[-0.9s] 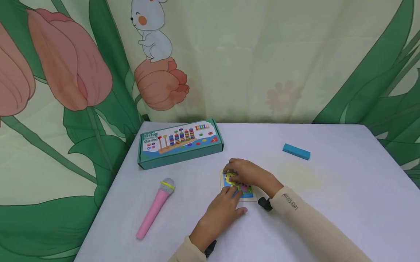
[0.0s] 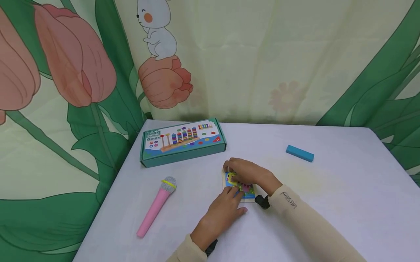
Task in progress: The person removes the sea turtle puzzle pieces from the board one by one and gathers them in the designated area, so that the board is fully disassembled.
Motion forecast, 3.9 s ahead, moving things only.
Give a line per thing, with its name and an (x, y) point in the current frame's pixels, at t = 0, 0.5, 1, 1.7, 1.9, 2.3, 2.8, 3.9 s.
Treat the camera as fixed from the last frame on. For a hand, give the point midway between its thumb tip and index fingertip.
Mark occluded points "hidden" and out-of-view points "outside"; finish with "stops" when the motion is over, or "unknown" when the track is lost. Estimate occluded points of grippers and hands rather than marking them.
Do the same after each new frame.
puzzle piece with turtle's yellow head: (230, 177) (233, 173) (264, 172) hidden hidden hidden (264, 172) (264, 172)
blue and yellow top-edge puzzle piece: (240, 177) (240, 177) (240, 177) (240, 177) (240, 176) (240, 174) (268, 165) (272, 171)
right hand: (230, 177) (235, 171) (265, 170) (249, 174) (238, 179) (238, 177) (270, 165) (269, 171)

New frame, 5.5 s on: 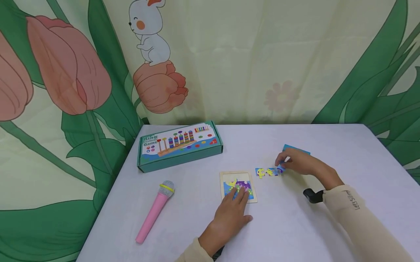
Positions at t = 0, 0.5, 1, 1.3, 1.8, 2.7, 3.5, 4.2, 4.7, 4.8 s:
blue side puzzle piece with yellow flipper: (228, 187) (228, 187) (228, 187) (228, 187) (228, 187) (229, 186) (262, 184) stops
left hand: (253, 207) (253, 207) (253, 209) (252, 217) (256, 218) stops
right hand: (281, 168) (286, 170) (281, 170) (254, 175) (231, 180) (230, 184) (263, 182) (251, 181) (238, 185) (240, 183)

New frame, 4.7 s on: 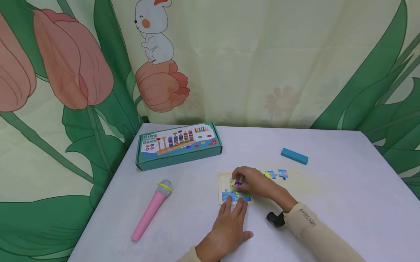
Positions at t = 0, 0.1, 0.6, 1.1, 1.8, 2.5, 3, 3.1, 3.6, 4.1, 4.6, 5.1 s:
yellow, green and purple center puzzle piece: (236, 186) (236, 186) (270, 178) (273, 185) stops
puzzle piece with purple turtle shell: (244, 187) (244, 187) (244, 187) (244, 187) (244, 187) (263, 176) (287, 185) stops
right hand: (237, 186) (238, 184) (269, 176) (276, 182) (253, 182) (266, 177) (291, 184) (291, 184) (290, 185) (272, 183) (240, 188) (228, 195)

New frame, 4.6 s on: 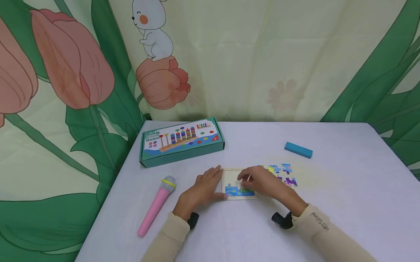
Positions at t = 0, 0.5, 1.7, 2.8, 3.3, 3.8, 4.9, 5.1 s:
blue water corner puzzle piece: (230, 191) (230, 191) (263, 193) hidden hidden (268, 197) stops
blue bottom-edge puzzle piece with green spots: (240, 192) (240, 192) (240, 192) (240, 192) (237, 192) (249, 185) (280, 198) (280, 198)
right hand: (243, 184) (231, 191) (265, 187) (244, 191) (241, 193) (254, 183) (284, 195) (273, 193)

